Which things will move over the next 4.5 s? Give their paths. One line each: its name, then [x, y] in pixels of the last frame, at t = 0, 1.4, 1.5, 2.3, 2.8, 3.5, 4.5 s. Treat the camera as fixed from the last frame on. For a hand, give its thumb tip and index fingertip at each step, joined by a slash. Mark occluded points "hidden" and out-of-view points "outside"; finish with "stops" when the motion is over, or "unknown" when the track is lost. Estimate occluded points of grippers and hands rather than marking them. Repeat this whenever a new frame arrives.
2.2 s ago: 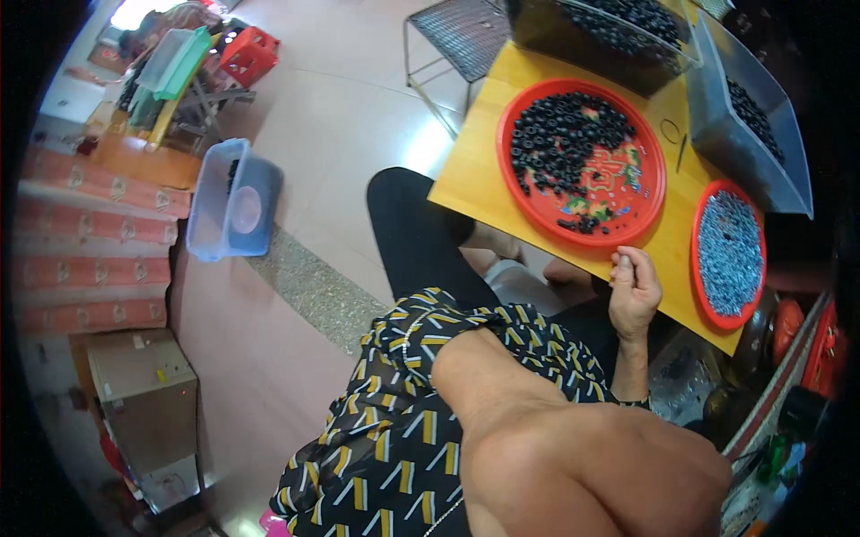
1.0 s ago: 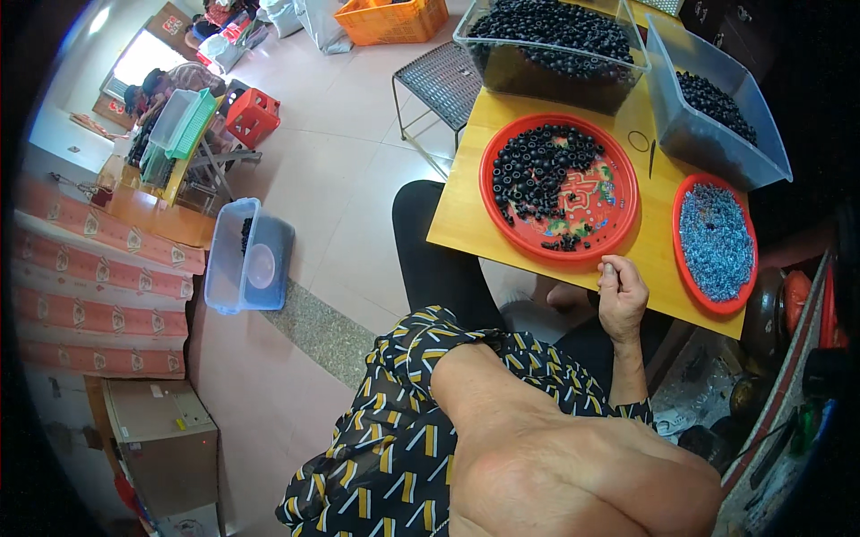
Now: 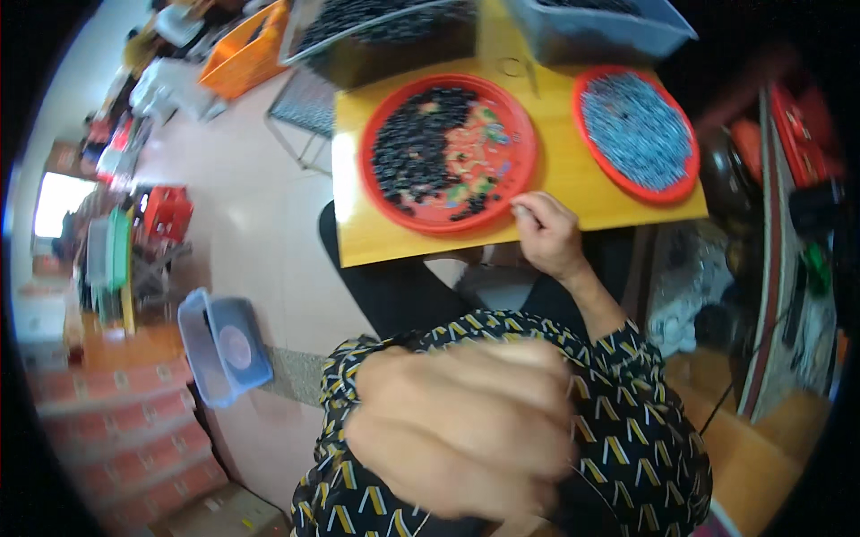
left hand: [502, 517]/[507, 488] [505, 247]/[509, 249] [506, 248]/[509, 249] [524, 259]/[519, 255] [520, 266]/[524, 255] [437, 147]/[452, 134] [445, 145]/[452, 134]
right hand: [522, 208]/[519, 201] [534, 205]/[532, 198] [534, 206]/[532, 199] [542, 202]/[536, 198] [525, 152]/[518, 142] [505, 158]/[498, 151] [502, 175]/[500, 165]

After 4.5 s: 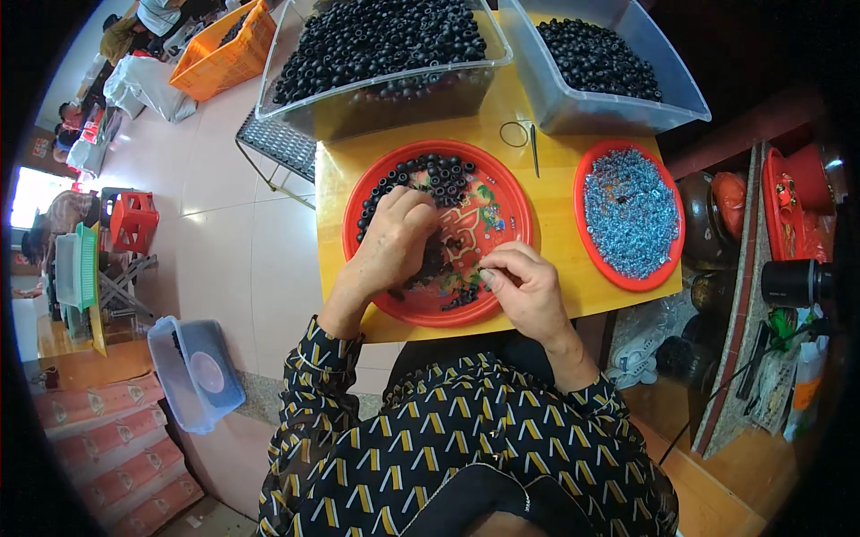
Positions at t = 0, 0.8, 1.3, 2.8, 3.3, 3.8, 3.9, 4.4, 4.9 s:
black round plastic cap: hidden hidden [447, 286] [421, 293] [447, 288] [447, 294] [448, 294] [455, 308] [457, 304]
left hand: [428, 230]/[437, 221] [438, 246]/[445, 234] [437, 291]/[441, 272] [420, 302]/[414, 283] [441, 294]/[439, 275] [443, 303]/[442, 280] [445, 305]/[445, 283] [454, 313]/[454, 296] [458, 312]/[459, 296]
right hand: [488, 273]/[487, 263] [487, 271]/[485, 262] [460, 287]/[460, 278] [467, 252]/[462, 239] [479, 285]/[469, 277] [466, 289]/[462, 280] [464, 292]/[461, 282] [465, 308]/[452, 296] [463, 304]/[456, 304]

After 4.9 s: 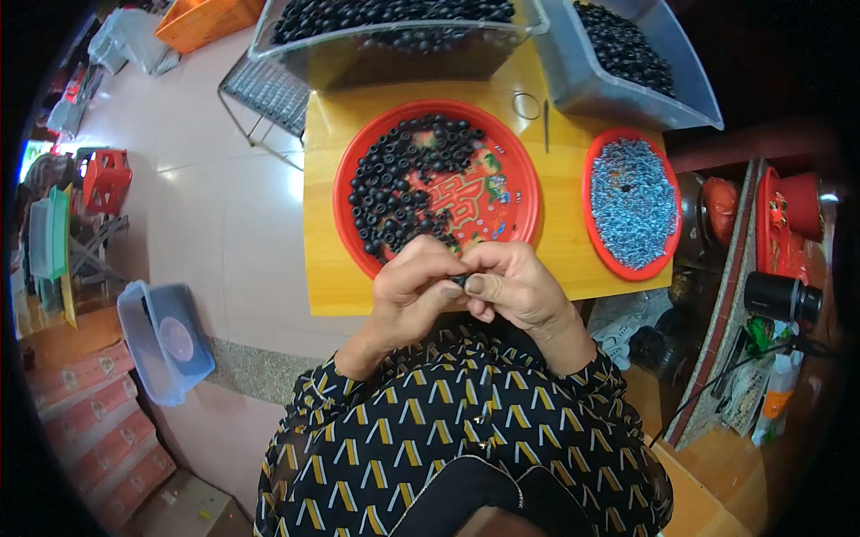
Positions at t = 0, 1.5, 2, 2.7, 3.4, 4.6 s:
black round plastic cap: hidden hidden [448, 242] [459, 273] [446, 257] [450, 271]
left hand: [459, 287]/[462, 270] [424, 204]/[423, 193] [445, 252]/[452, 232] [461, 285]/[459, 267] [446, 269]/[445, 252] [450, 281]/[451, 259]
right hand: [468, 280]/[458, 279] [739, 532]/[722, 520] [704, 501]/[680, 533] [467, 271]/[468, 271] [518, 205]/[519, 201] [464, 271]/[462, 264]

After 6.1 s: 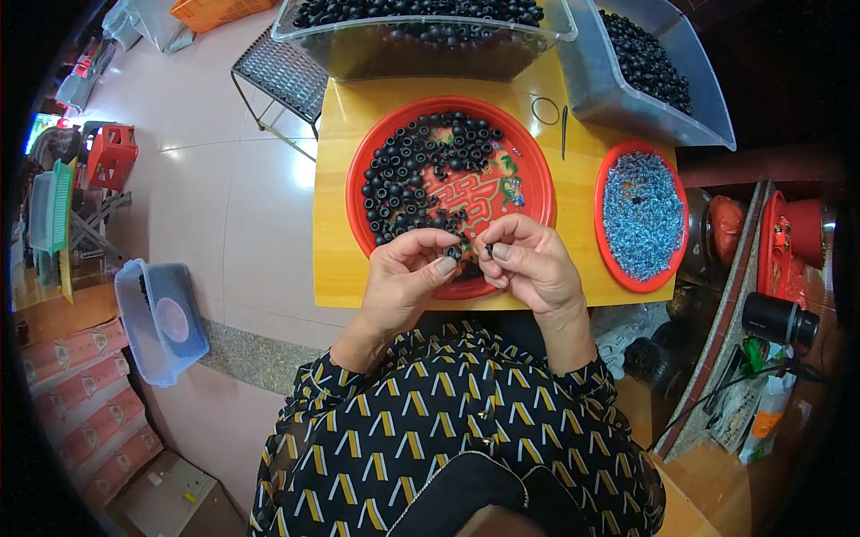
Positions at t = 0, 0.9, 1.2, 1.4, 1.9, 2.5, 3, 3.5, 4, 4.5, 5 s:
black round plastic cap: [454, 252] [481, 280] [486, 294] [484, 296] [553, 213] hidden hidden hidden hidden hidden hidden
black round plastic cap: hidden hidden hidden hidden hidden hidden [458, 242] [467, 275] [464, 260] [469, 270] [457, 262]
left hand: [449, 265]/[453, 238] [481, 288]/[482, 270] [487, 301]/[487, 288] [490, 308]/[492, 293] [435, 251]/[434, 222] [416, 196]/[420, 190] [444, 259]/[450, 242] [470, 285]/[469, 266] [467, 269]/[460, 256] [468, 282]/[464, 263] [462, 267]/[452, 255]
right hand: [503, 250]/[491, 236] [498, 277]/[492, 268] [504, 291]/[491, 293] [495, 297]/[485, 297] [567, 215]/[549, 210] [541, 206]/[525, 204] [475, 244]/[464, 256] [476, 268]/[467, 292] [481, 266]/[473, 252] [479, 267]/[473, 266] [466, 264]/[464, 270]

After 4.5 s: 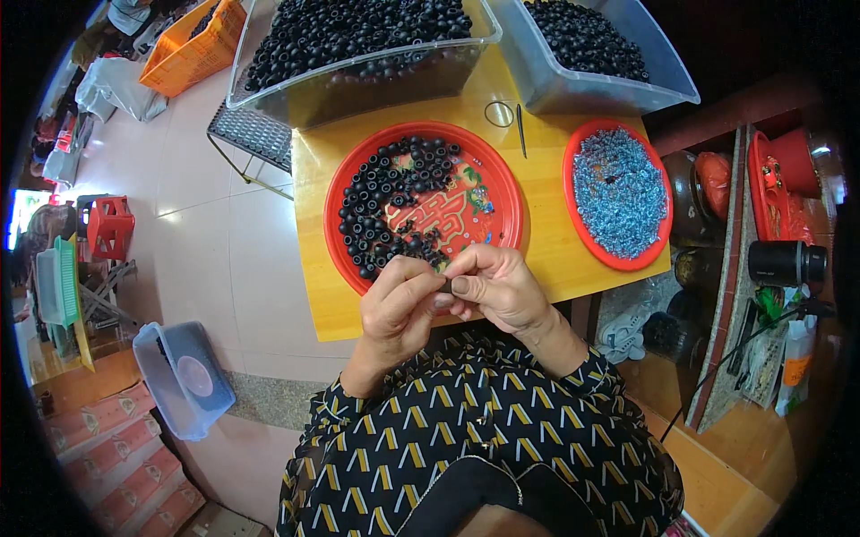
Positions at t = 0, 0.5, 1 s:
black round plastic cap: [446, 285] [435, 279] [419, 267]
left hand: [448, 296]/[440, 279] [440, 283]/[429, 273] [416, 271]/[417, 261]

